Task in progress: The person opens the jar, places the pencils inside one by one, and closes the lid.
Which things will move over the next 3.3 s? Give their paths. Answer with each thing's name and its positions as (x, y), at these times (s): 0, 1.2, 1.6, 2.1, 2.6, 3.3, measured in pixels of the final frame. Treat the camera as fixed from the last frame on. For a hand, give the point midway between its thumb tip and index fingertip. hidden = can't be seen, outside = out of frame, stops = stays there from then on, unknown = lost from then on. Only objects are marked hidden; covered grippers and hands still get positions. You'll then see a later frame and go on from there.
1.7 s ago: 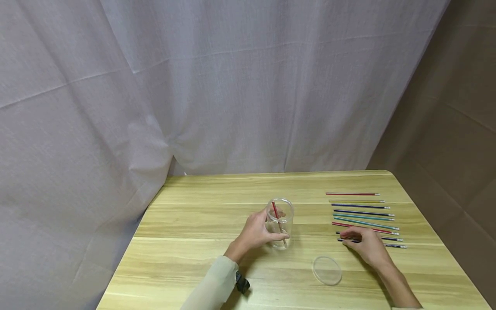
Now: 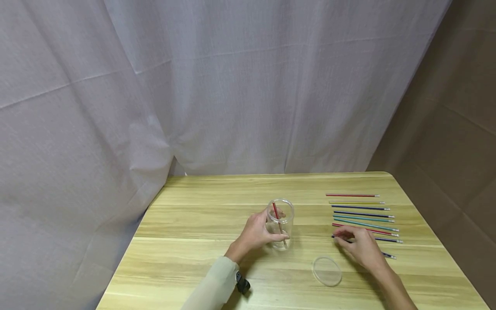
dark blue pencil: (363, 247) (341, 235) (321, 234) (319, 222) (321, 210) (315, 195)
right hand: (341, 235) (337, 221) (336, 218) (340, 208) (341, 195) (338, 181)

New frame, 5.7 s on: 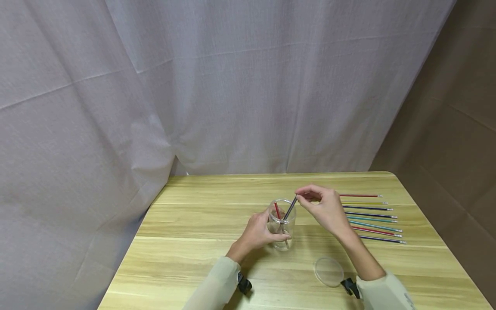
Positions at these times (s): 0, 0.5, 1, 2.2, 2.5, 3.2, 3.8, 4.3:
right hand: (304, 195) (301, 199) (298, 203) (299, 202) (301, 202) (322, 207) (343, 216) (345, 226)

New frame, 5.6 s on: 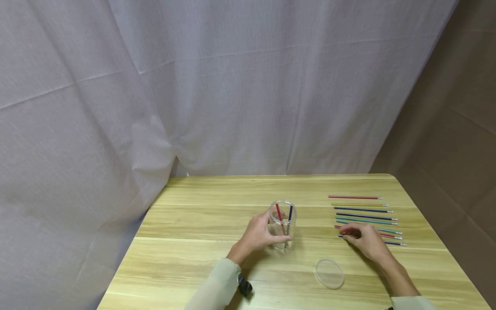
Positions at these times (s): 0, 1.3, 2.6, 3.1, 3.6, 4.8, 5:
dark blue pencil: (373, 240) (369, 242) (359, 240) (349, 234) (343, 227) (331, 209) (330, 208)
right hand: (348, 232) (345, 232) (340, 225) (339, 217) (340, 211) (348, 196) (350, 194)

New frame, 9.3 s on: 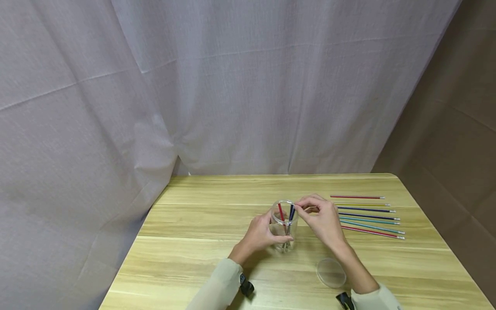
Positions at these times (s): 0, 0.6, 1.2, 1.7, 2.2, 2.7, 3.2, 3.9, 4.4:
right hand: (303, 207) (304, 205) (317, 204) (331, 208) (343, 213) (350, 219) (350, 222) (350, 225) (349, 226)

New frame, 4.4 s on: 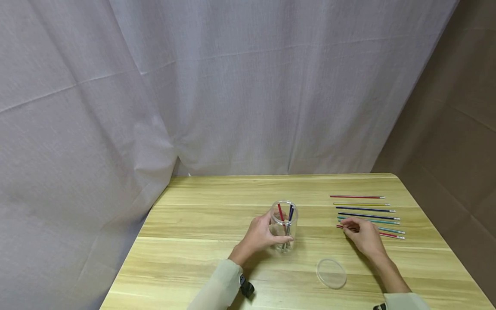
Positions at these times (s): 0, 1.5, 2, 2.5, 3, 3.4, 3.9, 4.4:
red pencil: (371, 232) (373, 239) (371, 239) (368, 241) (361, 241) (356, 238) (351, 235) (347, 235)
right hand: (349, 226) (346, 229) (345, 227) (342, 225) (342, 221) (342, 219) (342, 217) (344, 214)

